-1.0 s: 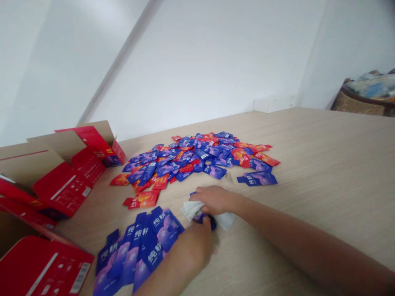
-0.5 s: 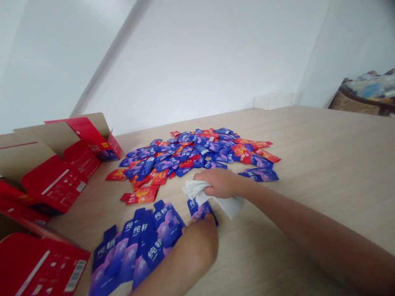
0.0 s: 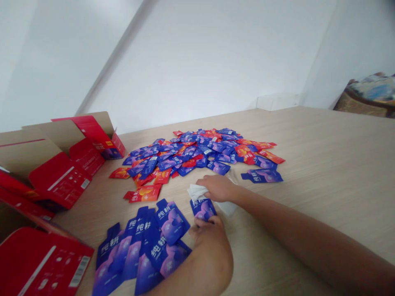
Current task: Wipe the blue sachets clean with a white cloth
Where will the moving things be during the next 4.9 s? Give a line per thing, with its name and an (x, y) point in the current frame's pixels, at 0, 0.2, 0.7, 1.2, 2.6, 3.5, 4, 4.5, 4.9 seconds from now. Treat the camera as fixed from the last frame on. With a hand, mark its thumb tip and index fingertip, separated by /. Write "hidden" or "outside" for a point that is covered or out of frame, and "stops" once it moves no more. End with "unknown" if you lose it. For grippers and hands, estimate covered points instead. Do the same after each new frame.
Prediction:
white cloth: (202, 193) (199, 196) (201, 190) (199, 201) (197, 205) (197, 196) (195, 208) (192, 216) (193, 205)
blue sachet: (202, 207) (203, 209) (202, 208) (204, 211) (203, 213) (202, 210) (203, 215) stops
left hand: (212, 236)/(212, 218) (210, 234)/(210, 218) (209, 233)/(208, 221) (217, 236)/(212, 221) (210, 230)/(207, 224) stops
right hand: (206, 196)/(200, 188) (202, 199)/(195, 192) (205, 192)/(199, 184) (202, 204)/(195, 196) (201, 208)/(195, 199) (201, 200)/(196, 191) (200, 211)/(194, 200) (197, 220)/(191, 209) (199, 209)/(193, 199)

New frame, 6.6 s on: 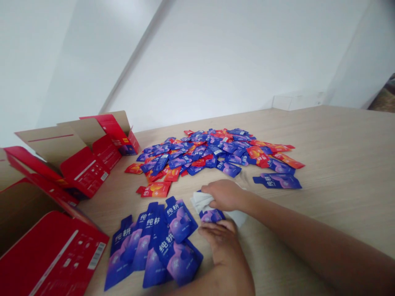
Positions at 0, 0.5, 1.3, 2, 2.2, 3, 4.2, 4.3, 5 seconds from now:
white cloth: (206, 201) (205, 204) (204, 202) (207, 198) (204, 198) (201, 214) (204, 207) (206, 201) (207, 200)
left hand: (217, 234)/(213, 223) (219, 234)/(213, 222) (218, 234)/(213, 223) (222, 234)/(220, 221) (224, 233)/(221, 220) (223, 232)/(219, 221) (219, 234)/(214, 223) stops
right hand: (211, 206)/(204, 196) (207, 213)/(202, 196) (209, 204)/(204, 198) (211, 199)/(206, 194) (208, 201)/(204, 196) (208, 216)/(204, 209) (208, 210)/(205, 203) (209, 205)/(205, 199) (210, 203)/(206, 196)

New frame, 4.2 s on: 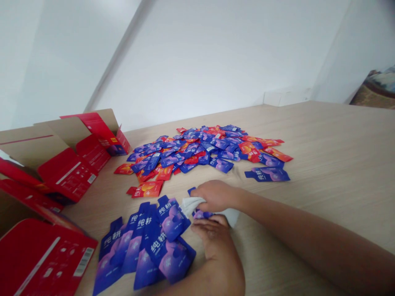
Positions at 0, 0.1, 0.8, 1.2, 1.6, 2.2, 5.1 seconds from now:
white cloth: (196, 205) (197, 199) (199, 197) (193, 211) (196, 195) (200, 195) (200, 191)
right hand: (200, 207)/(197, 201) (201, 203)/(197, 196) (202, 200)/(198, 194) (199, 213)/(195, 206) (200, 199)/(196, 192) (202, 198)/(198, 192) (202, 194)/(198, 187)

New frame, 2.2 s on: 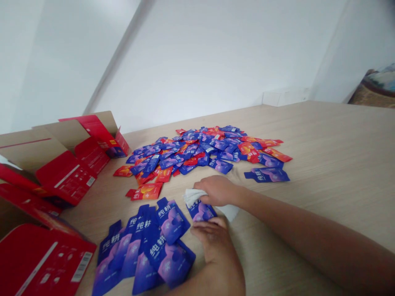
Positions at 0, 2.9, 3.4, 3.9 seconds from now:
white cloth: (199, 197) (199, 193) (192, 218) (190, 204)
right hand: (201, 200)/(197, 193) (201, 196)/(198, 188) (198, 219)/(194, 210) (197, 207)/(192, 199)

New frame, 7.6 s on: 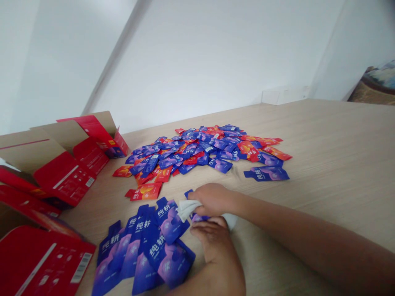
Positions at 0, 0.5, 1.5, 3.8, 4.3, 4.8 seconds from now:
white cloth: (193, 208) (188, 213) (197, 199) (191, 204) (194, 198) (195, 201)
left hand: (213, 231)/(213, 219) (209, 231)/(204, 222) (210, 232)/(207, 222) unknown
right hand: (198, 213)/(193, 204) (195, 215)/(190, 205) (200, 202)/(195, 194) (197, 208)/(193, 200) (198, 202)/(194, 194) (200, 204)/(195, 196)

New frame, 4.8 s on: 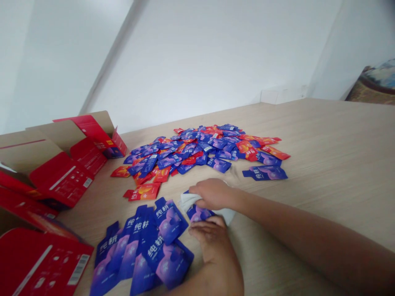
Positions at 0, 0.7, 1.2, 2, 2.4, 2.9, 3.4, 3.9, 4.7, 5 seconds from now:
white cloth: (194, 201) (196, 198) (191, 213) (195, 200) (187, 212) (196, 194) (195, 197) (190, 212) (197, 196) (188, 205)
right hand: (198, 204)/(193, 196) (200, 203)/(195, 195) (197, 217)/(193, 208) (199, 206)/(195, 198) (194, 215)/(191, 206) (198, 198)/(196, 190) (198, 203)/(195, 194) (195, 217)/(192, 208) (200, 200)/(196, 192) (194, 210)/(190, 201)

